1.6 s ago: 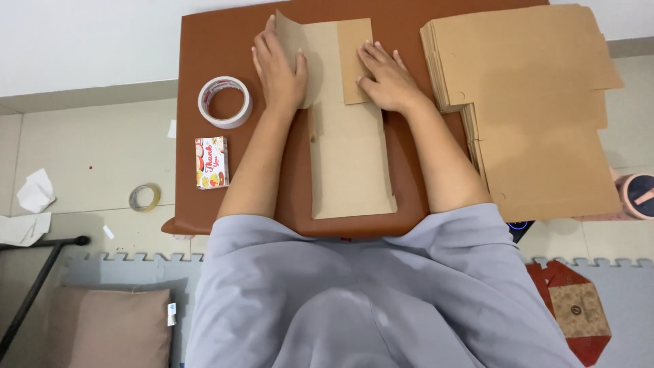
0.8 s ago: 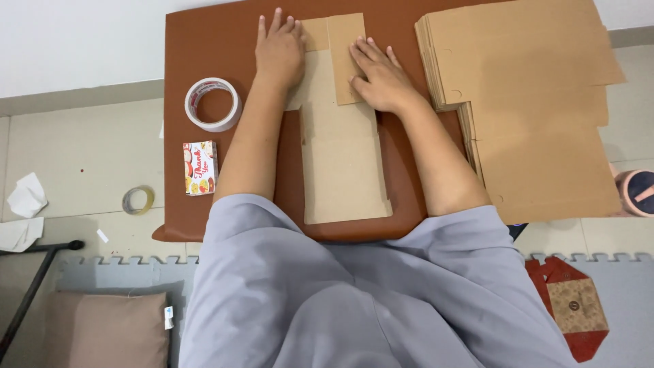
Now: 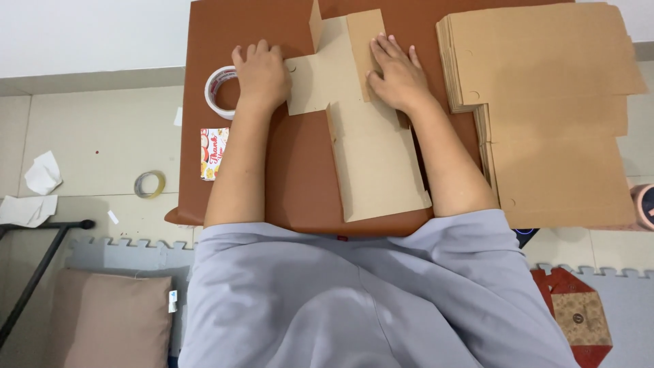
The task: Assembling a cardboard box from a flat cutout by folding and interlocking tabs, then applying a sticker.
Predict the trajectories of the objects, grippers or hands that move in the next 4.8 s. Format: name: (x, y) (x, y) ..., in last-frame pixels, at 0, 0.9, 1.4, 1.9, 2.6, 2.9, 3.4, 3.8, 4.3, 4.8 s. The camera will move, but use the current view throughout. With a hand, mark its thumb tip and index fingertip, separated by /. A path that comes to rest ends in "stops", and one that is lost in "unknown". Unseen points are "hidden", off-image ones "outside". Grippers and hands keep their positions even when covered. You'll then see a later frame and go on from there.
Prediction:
brown cardboard box cutout: (364, 112) (366, 113) (367, 113) (369, 114) (369, 114) (390, 123) (359, 110) (346, 118) (364, 99) (364, 105)
left hand: (275, 65)/(277, 61) (308, 117)/(326, 85) (317, 91)/(326, 59) (324, 116)/(332, 84) (321, 116)/(330, 91) (350, 153)/(349, 125) (412, 223)/(410, 196) (302, 223)/(301, 207) (395, 199)/(396, 196) (382, 200)/(366, 175)
right hand: (371, 71)/(374, 40) (371, 71)/(373, 39) (371, 71)/(373, 39) (369, 63)/(382, 33) (448, 161)/(451, 157) (505, 102)/(491, 93) (412, 18)/(395, 27) unknown

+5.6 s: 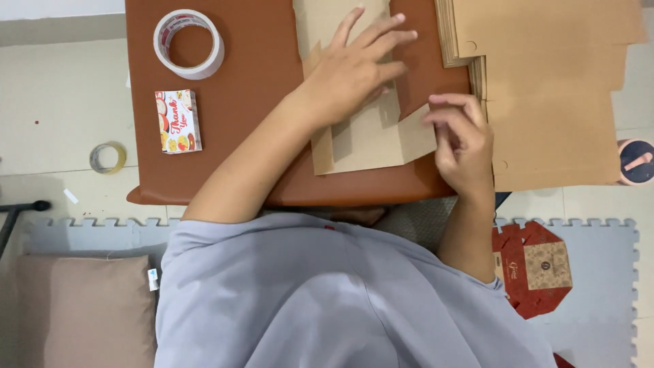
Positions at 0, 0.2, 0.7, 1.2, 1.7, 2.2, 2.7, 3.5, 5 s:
brown cardboard box cutout: (349, 70) (352, 65) (339, 60) (320, 69) (319, 74) (314, 69) (313, 71) stops
left hand: (383, 83)/(398, 74) (400, 68)/(398, 70) (407, 75)/(402, 82) (407, 82)/(400, 93) (409, 72)/(402, 80) (407, 84)/(403, 93) (401, 82)/(399, 94) (398, 79)/(393, 100) (396, 86)/(378, 102)
right hand: (448, 124)/(430, 117) (452, 138)/(464, 119) (434, 119)/(430, 110) (414, 114)/(422, 114) (428, 128)/(436, 125) (413, 113)/(413, 109) (412, 112)/(420, 114) (409, 116)/(398, 101) (411, 109)/(392, 103)

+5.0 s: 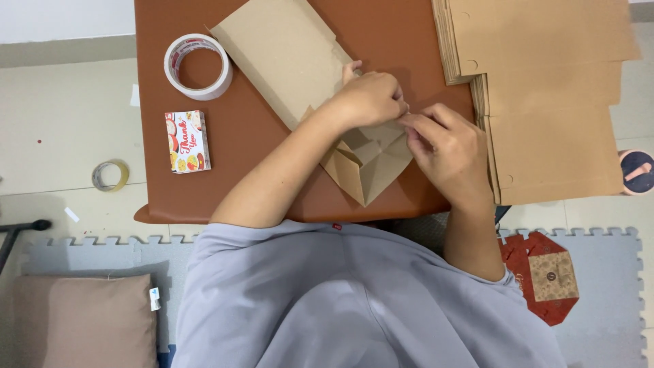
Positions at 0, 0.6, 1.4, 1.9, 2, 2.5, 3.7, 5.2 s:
brown cardboard box cutout: (318, 94) (326, 98) (329, 95) (325, 85) (325, 85) (322, 84) (323, 83) (335, 86)
left hand: (401, 103)/(385, 119) (421, 148)/(411, 135) (409, 207)/(387, 193) (373, 153)/(365, 149) (372, 147)/(365, 146) (371, 146)/(365, 146) (376, 150)/(377, 131) (352, 140)/(359, 145)
right hand: (418, 126)/(400, 121) (417, 113)/(416, 103) (404, 135)/(412, 115) (386, 152)/(395, 128) (384, 149)/(392, 129) (384, 144)/(393, 129) (385, 141)/(388, 136) (360, 180)/(369, 161)

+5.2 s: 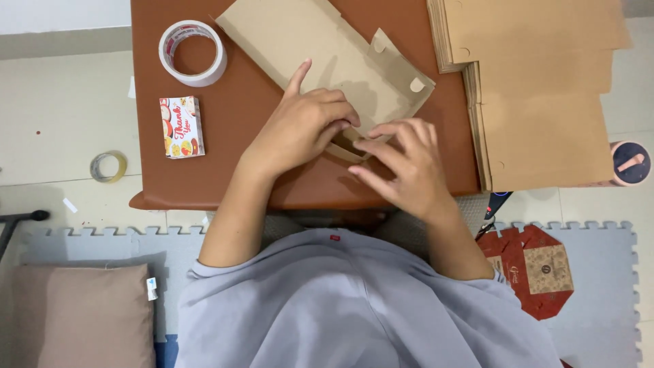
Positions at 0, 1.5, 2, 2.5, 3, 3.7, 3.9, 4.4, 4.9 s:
brown cardboard box cutout: (327, 67) (327, 66) (325, 70) (324, 69) (327, 69) (343, 66) (344, 68) (348, 67) (354, 57)
left hand: (344, 123)/(352, 127) (360, 149)/(352, 156) (356, 149)/(345, 163) (359, 145)/(352, 154) (356, 137)/(363, 125) (311, 109)/(311, 111) (301, 100)/(306, 108) (310, 88)/(312, 92) (341, 84)/(359, 90)
right hand: (352, 163)/(361, 143) (372, 142)/(378, 144) (368, 141)/(377, 144) (365, 144)/(370, 143) (371, 134)/(370, 132) (396, 137)/(397, 135) (396, 139)/(396, 141) (404, 148)/(399, 151) (391, 115)/(383, 111)

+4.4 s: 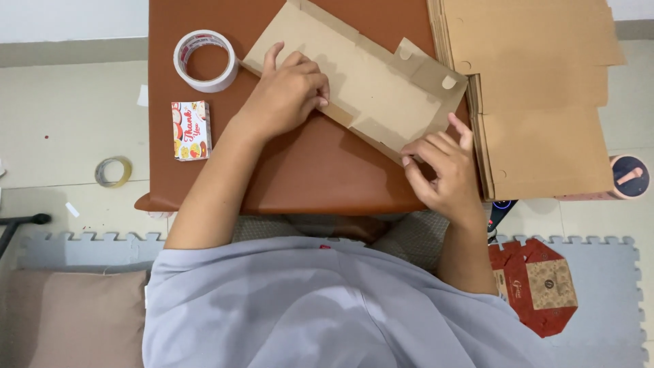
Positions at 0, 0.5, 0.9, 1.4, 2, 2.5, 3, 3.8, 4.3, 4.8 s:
brown cardboard box cutout: (355, 80) (360, 70) (363, 70) (359, 70) (357, 71) (355, 64) (361, 44) (375, 51) (370, 57) (370, 58)
left hand: (317, 99)/(319, 102) (347, 96)/(365, 102) (348, 94)/(367, 94) (342, 95)/(376, 91) (352, 97)/(384, 78) (363, 96)/(387, 66) (346, 76)/(356, 65) (321, 63)/(341, 56) (325, 79)/(333, 76) (332, 83)/(328, 93)
right hand: (408, 157)/(404, 160) (396, 125)/(388, 122) (361, 119)/(365, 130) (365, 127)/(369, 126) (366, 123)/(368, 127) (367, 113)/(370, 116) (361, 94)/(365, 90) (349, 68)/(347, 68) (347, 93)/(342, 93) (350, 96)/(345, 97)

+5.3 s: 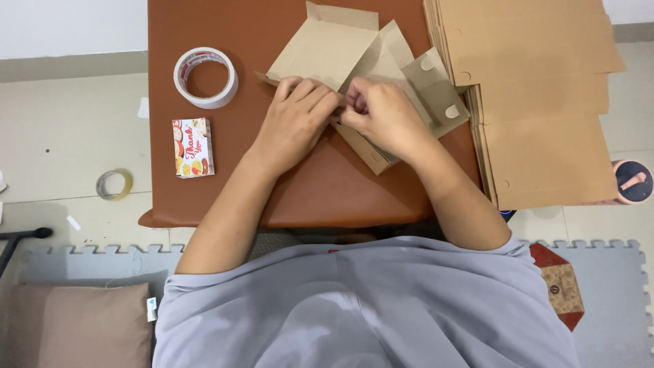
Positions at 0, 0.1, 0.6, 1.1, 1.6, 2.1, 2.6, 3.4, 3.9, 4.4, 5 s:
brown cardboard box cutout: (368, 78) (367, 78) (366, 76) (361, 75) (363, 76) (362, 77) (358, 78) (347, 86) (357, 94) stops
left hand: (338, 109)/(333, 110) (337, 116)/(330, 112) (336, 117)/(334, 117) (337, 120)/(335, 117) (335, 112)/(334, 115) (327, 115)/(332, 101) (328, 123)/(323, 112) (351, 110)/(354, 115) (367, 119)/(369, 127) (362, 122)/(363, 129) (360, 112)/(363, 127)
right hand: (343, 112)/(351, 110) (343, 113)/(351, 112) (342, 112)/(347, 113) (344, 115)/(347, 113) (344, 110)/(339, 112) (346, 108)/(344, 112) (348, 112)/(340, 110) (375, 124)/(372, 127) (375, 130)/(383, 124) (372, 131)/(370, 128) (390, 132)/(385, 135)

